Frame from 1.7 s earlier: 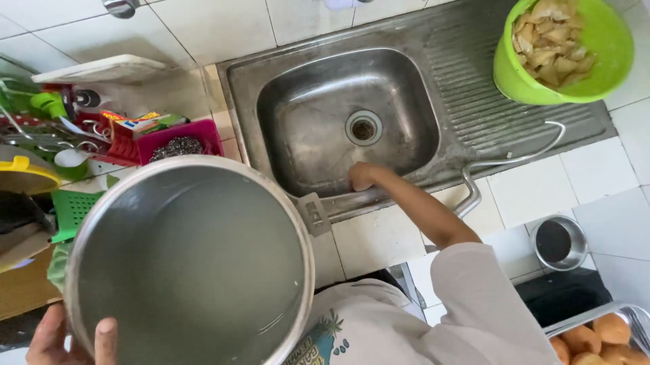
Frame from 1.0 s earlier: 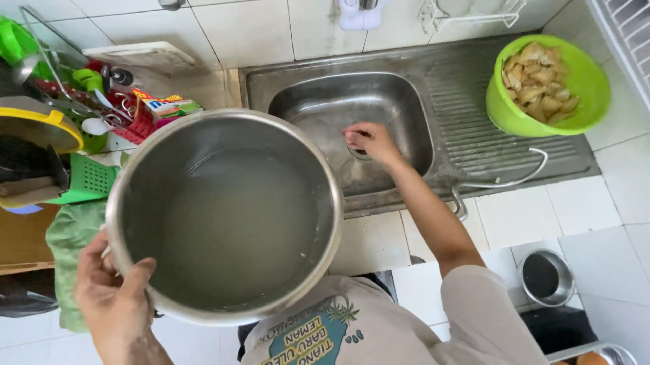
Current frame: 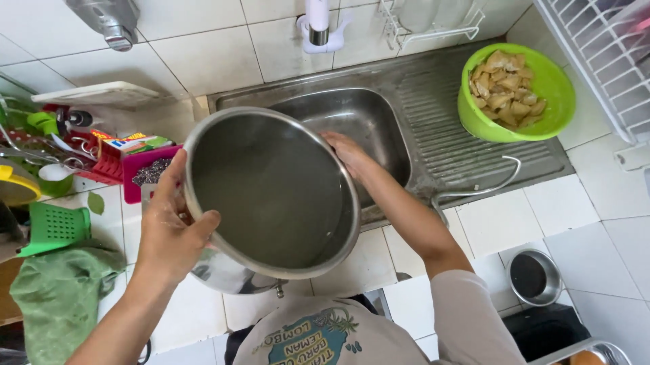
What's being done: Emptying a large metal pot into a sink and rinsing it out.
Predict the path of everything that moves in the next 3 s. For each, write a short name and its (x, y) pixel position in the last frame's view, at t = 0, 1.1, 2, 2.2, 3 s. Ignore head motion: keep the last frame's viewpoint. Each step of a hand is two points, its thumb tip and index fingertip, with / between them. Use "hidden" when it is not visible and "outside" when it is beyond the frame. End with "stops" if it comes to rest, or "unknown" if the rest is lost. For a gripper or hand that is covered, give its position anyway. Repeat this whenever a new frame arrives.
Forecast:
large stainless steel pot: (266, 201) (259, 188) (268, 191) (267, 192) (258, 189)
left hand: (215, 214)/(181, 151) (250, 197)/(218, 187) (269, 191)/(229, 185) (269, 190)/(230, 183) (265, 186)/(224, 181)
right hand: (320, 140)/(314, 137) (311, 118)/(309, 124) (323, 133)/(324, 133) (318, 134)/(315, 137) (332, 152)/(328, 148)

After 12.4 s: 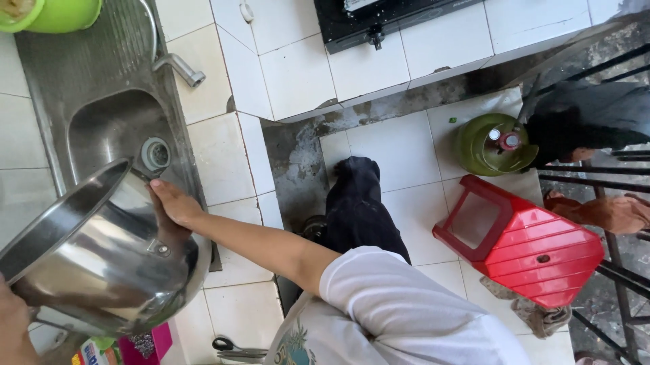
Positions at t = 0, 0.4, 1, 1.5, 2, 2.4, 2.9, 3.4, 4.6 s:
large stainless steel pot: (110, 253) (116, 253) (117, 250) (101, 250) (80, 242) (87, 251) (62, 249) (68, 250) (117, 254)
right hand: (154, 178)/(157, 180) (166, 177)/(171, 183) (169, 175)/(175, 183) (222, 201)/(222, 162) (189, 196)/(178, 185) (97, 143)/(98, 139) (160, 247)/(152, 242) (6, 271)/(76, 193) (125, 164)/(136, 153)

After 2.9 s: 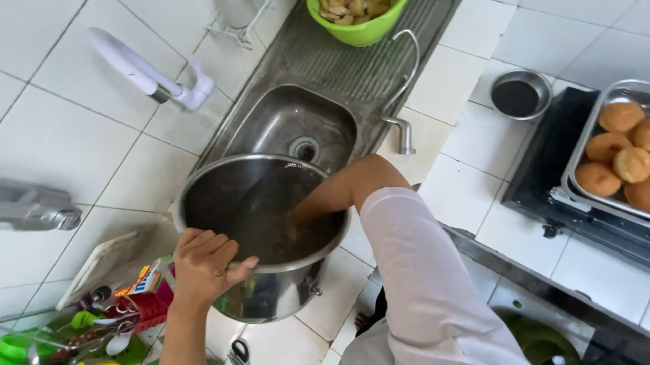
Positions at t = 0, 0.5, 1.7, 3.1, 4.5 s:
large stainless steel pot: (262, 233) (263, 236) (253, 235) (259, 235) (282, 222)
left hand: (258, 255)/(223, 268) (269, 257)/(233, 265) (237, 230)/(206, 253) (249, 238)/(221, 263) (277, 187)/(253, 205)
right hand: (290, 261)/(273, 240) (279, 270)/(326, 224) (309, 174)/(311, 163) (304, 166)/(305, 160) (300, 165)/(296, 158)

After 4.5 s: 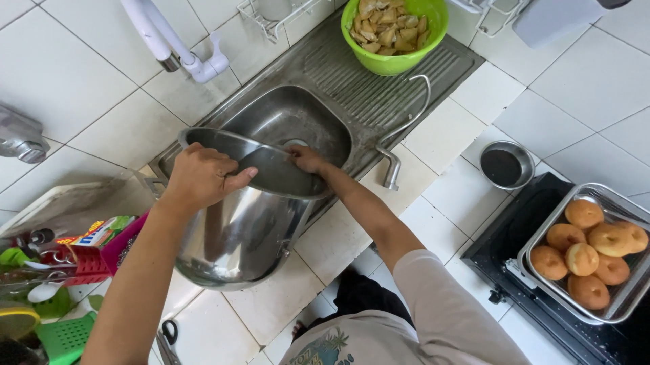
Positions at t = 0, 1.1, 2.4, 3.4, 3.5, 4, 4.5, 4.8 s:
large stainless steel pot: (249, 208) (228, 256) (231, 265) (221, 256) (218, 250) (237, 215) (237, 212) (237, 209)
left hand: (254, 172)/(225, 182) (233, 219)/(187, 229) (229, 253)/(204, 239) (238, 274)/(216, 252) (237, 279)/(215, 257) (241, 280)/(210, 263) (251, 285)/(207, 273) (242, 298)/(200, 285)
right hand: (285, 159)/(283, 151) (228, 229)/(257, 234) (253, 278)/(271, 258) (260, 244)/(276, 242) (261, 232)/(274, 228) (279, 153)/(279, 128) (268, 150)/(272, 140) (280, 146)/(276, 133)

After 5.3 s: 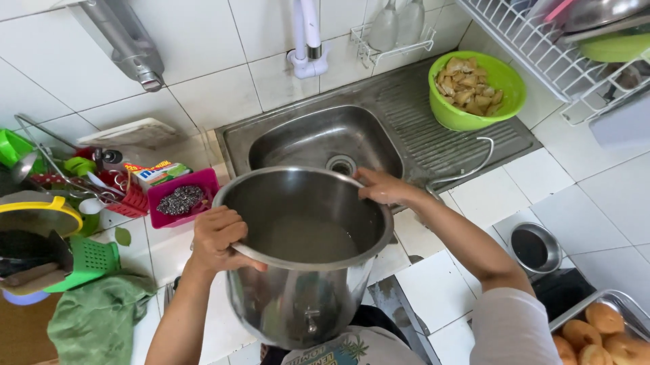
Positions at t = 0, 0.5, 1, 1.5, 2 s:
large stainless steel pot: (301, 253) (291, 265) (279, 259) (272, 255) (264, 245)
left hand: (270, 270)/(234, 246) (258, 243)/(231, 227) (279, 166)/(275, 167) (281, 172)/(276, 170) (284, 180)/(253, 184)
right hand: (357, 198)/(352, 184) (306, 182)/(305, 187) (301, 186)/(302, 190) (298, 187)/(301, 190) (306, 191)/(310, 193)

